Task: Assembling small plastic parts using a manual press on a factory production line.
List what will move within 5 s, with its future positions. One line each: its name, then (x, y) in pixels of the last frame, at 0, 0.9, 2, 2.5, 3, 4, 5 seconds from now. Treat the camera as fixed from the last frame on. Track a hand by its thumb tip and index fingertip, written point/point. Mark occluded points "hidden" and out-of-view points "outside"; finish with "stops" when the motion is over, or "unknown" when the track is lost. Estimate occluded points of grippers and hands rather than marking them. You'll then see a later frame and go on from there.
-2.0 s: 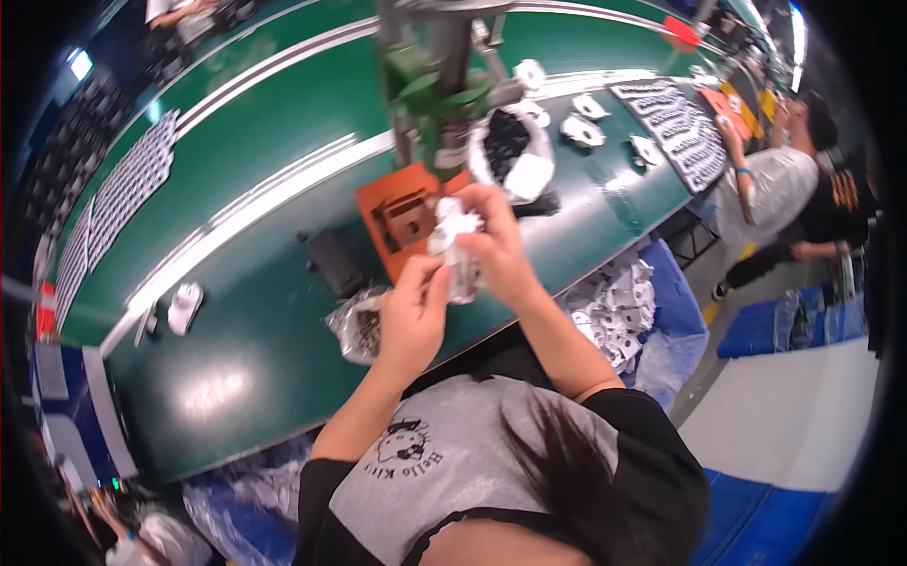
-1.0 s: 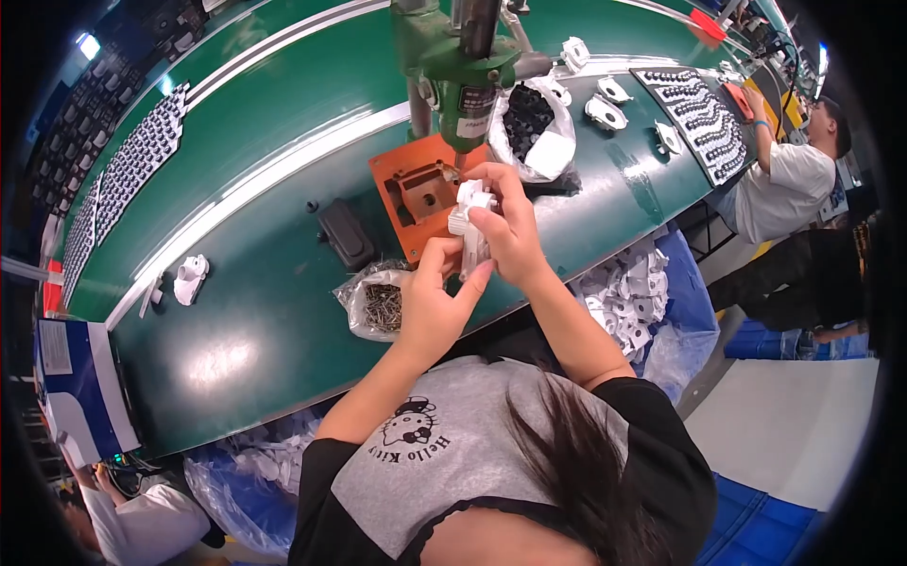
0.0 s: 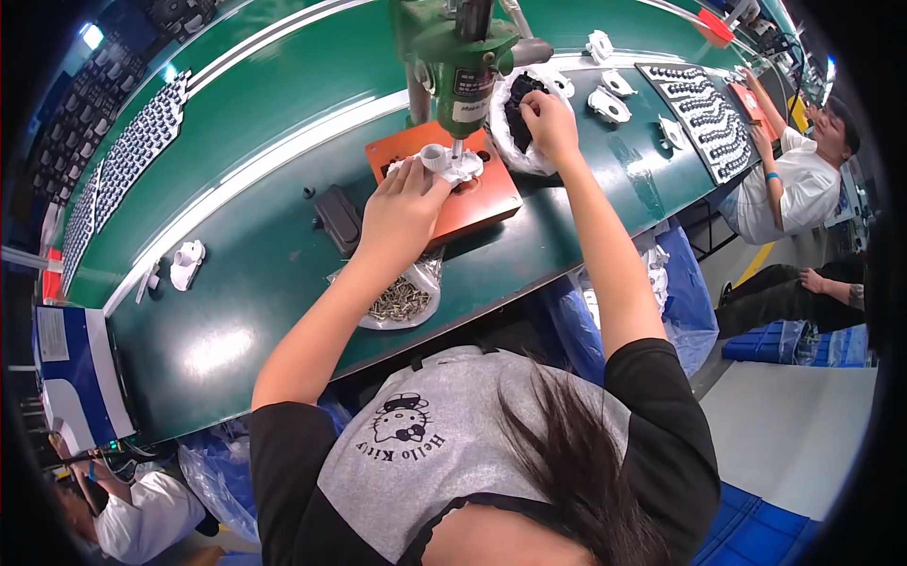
white plastic housing assembly: (451, 164) (398, 175) (459, 171) (443, 169) (376, 187) (394, 124) (457, 147)
left hand: (433, 192)/(434, 177) (416, 203)/(429, 182) (407, 200)/(414, 182) (410, 200)/(418, 177) (417, 196)/(419, 182) (421, 205)/(424, 175) (410, 205)/(418, 187)
right hand: (522, 107)/(524, 104) (465, 185)/(459, 171) (381, 298)/(382, 292) (401, 277)/(395, 266) (470, 151)/(474, 145) (468, 182)/(465, 170) (784, 70)/(761, 71)

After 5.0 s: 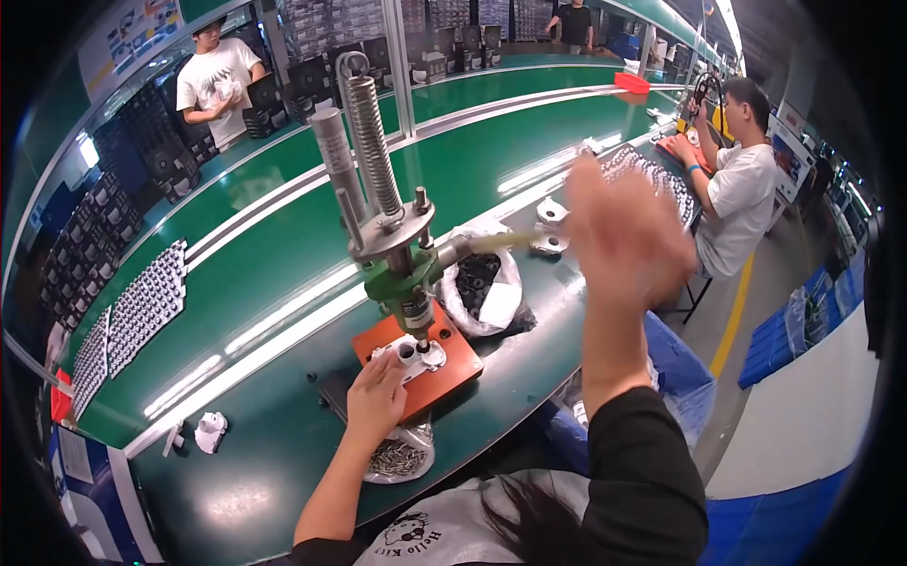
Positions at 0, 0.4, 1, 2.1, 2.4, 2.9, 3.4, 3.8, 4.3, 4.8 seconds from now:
white plastic housing assembly: (411, 355) (417, 362) (395, 352) (287, 279) (287, 279) (287, 279) (287, 279) (287, 279) (287, 279) hidden
white housing half with tube: (210, 432) (210, 432) (210, 432) (245, 422) (307, 406) (402, 414) (395, 417) (407, 413) (433, 371) (397, 371)
white housing cover half: (548, 243) (548, 243) hidden (583, 262) (538, 292) (413, 408) (406, 415) (418, 410) (441, 374) (405, 374)
metal press lever with red knob: (517, 238) (523, 317) (359, 147) stops
left hand: (397, 381)/(400, 367) (396, 382)/(394, 362) (377, 347)/(359, 335) (220, 403)/(230, 412) (282, 381)/(298, 381) (381, 389)/(397, 392) (374, 392)/(388, 393) (383, 388)/(397, 391) (430, 395)/(412, 381) (391, 391)/(389, 382)
right hand: (619, 220)/(602, 230) (613, 405)/(593, 407) (517, 224)/(508, 211) (599, 258)/(582, 252) (552, 276)/(530, 269) (407, 423)/(393, 364) (409, 427)/(392, 371) (412, 408)/(398, 363) (437, 381)/(439, 332) (482, 273)/(479, 263)

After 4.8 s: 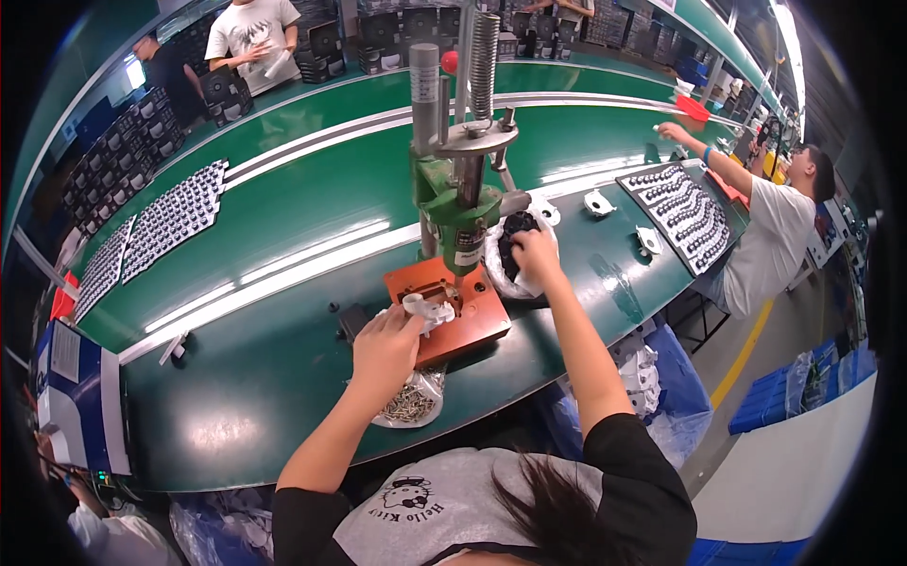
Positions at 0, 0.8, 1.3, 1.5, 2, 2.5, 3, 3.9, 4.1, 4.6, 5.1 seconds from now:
white housing half with tube: (427, 311) (450, 302) (443, 301) stops
white housing cover half: (434, 317) (463, 307) (459, 307) (457, 308) stops
left hand: (415, 332)/(416, 322) (447, 323)/(446, 310) (443, 321)/(443, 309) (441, 327)/(441, 312) (424, 324)/(439, 311) stops
right hand: (520, 243)/(519, 233) (511, 244)/(518, 245) (521, 240)/(525, 233) (507, 249)/(505, 241) (466, 286)/(466, 283) (452, 334)/(453, 315) (407, 400)/(408, 395) (458, 344)/(454, 338) (481, 296)/(481, 292) (465, 286)/(467, 279) (469, 303)/(463, 290)

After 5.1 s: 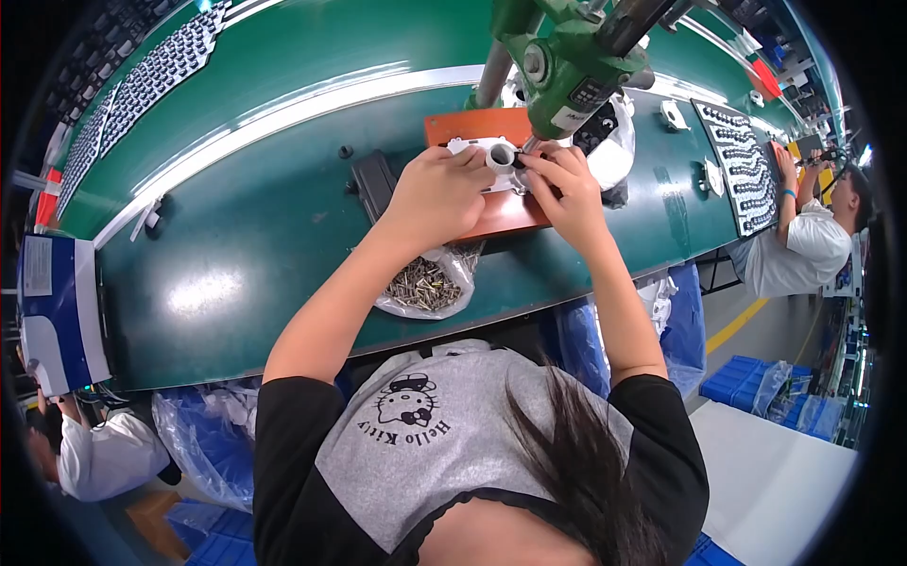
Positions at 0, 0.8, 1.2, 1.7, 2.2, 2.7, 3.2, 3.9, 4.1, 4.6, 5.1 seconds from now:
white housing half with tube: (499, 163) (515, 162) (538, 163) (417, 110) (488, 35) (488, 35) (488, 35) (488, 35) (488, 35) (488, 35) hidden
white housing cover half: (507, 178) (529, 175) (551, 175) (426, 116) (491, 43) (491, 43) (491, 43) (491, 43) (491, 43) (491, 43) hidden
white housing half with tube: (146, 216) (146, 216) (146, 216) (146, 216) (136, 225) (224, 202) (448, 227) (478, 226) (478, 230) (519, 262) (569, 204)
white housing cover half: (625, 105) (625, 105) hidden hidden hidden (597, 191) (478, 229) (492, 234) (492, 237) (514, 274) (537, 206)
metal press lever with red knob: hidden (719, 114) (698, 170) (659, 43) outside outside hidden hidden hidden hidden hidden
left hand: (469, 190)/(484, 176) (476, 200)/(489, 182) (466, 190)/(475, 152) (383, 101)/(386, 103) (198, 177)/(184, 164) (235, 226)/(238, 211) (454, 257)/(465, 244) (466, 262)/(481, 246) (465, 260)/(478, 246) (484, 299)/(523, 249) (499, 217)/(503, 204)
right hand: (531, 175)/(527, 157) (811, 208)/(788, 182) (775, 316)/(755, 276) (627, 92)/(624, 78) (631, 125)/(639, 117) (636, 195)/(607, 157) (489, 201)/(462, 202) (501, 203)/(473, 204) (499, 205)/(474, 208) (514, 212)/(476, 227) (585, 125)/(583, 130)

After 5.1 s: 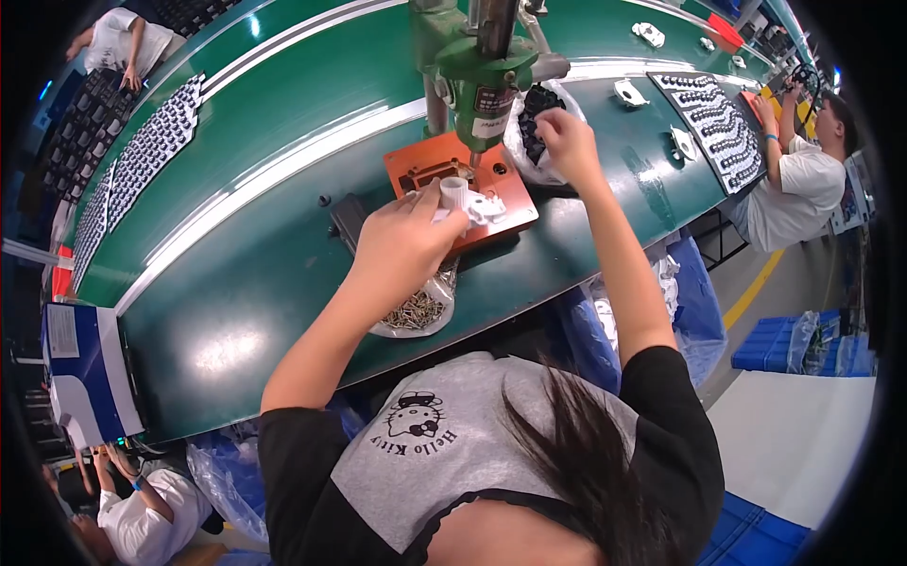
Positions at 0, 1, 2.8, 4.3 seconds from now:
white housing half with tube: (465, 202) (451, 183) (459, 179) (453, 186)
white housing cover half: (480, 212) (481, 190) (494, 187) (471, 197)
left hand: (454, 231)/(453, 217) (444, 215)/(452, 197) (448, 213)/(454, 196) (430, 212)/(448, 193)
right hand: (533, 125)/(534, 130) (493, 153)/(487, 141) (481, 178)/(477, 168) (461, 275)/(430, 269)

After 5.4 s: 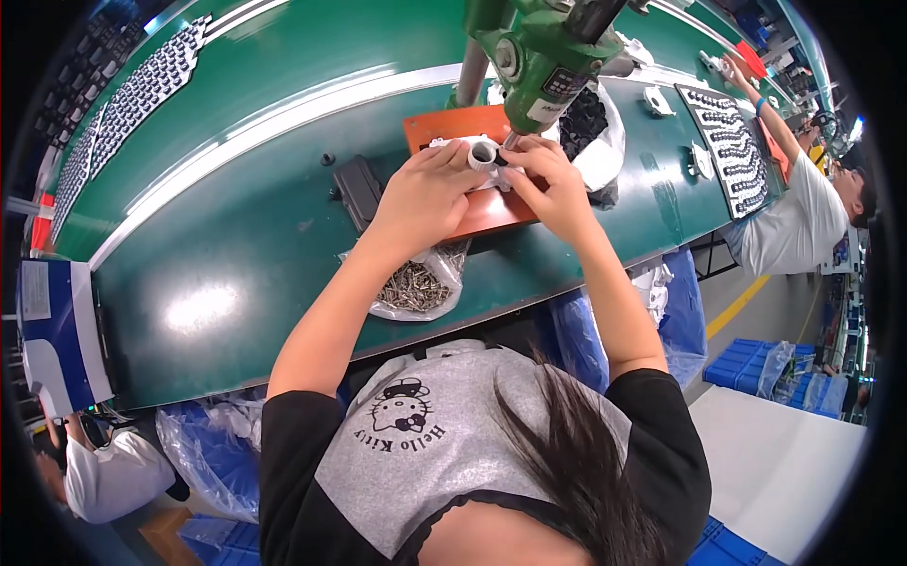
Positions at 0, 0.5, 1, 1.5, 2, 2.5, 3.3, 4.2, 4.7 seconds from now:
white housing half with tube: (480, 158) (487, 162) (466, 161) (461, 162) (355, 38) (384, 2) stops
white housing cover half: (492, 177) (503, 176) (482, 175) (475, 174) (362, 39) (384, 10) stops
white housing cover half: (656, 102) (656, 102) (656, 102) (654, 101) (653, 100) (650, 111) (496, 254) (450, 269) (506, 181)
white housing half with tube: hidden hidden hidden hidden hidden hidden (236, 320) (427, 266) (481, 164)
metal press lever with red knob: hidden hidden (683, 108) (662, 13) outside outside outside hidden hidden
left hand: (454, 190)/(479, 174) (459, 190)/(483, 173) (458, 184)/(452, 143) (458, 170)/(465, 137) (368, 84)/(341, 64) (252, 409)/(247, 420) (221, 350)/(203, 316) (405, 275)/(396, 229) (467, 194)/(469, 176)
right hand: (508, 176)/(505, 155) (601, 87)/(583, 76) (791, 138)/(795, 130) unknown

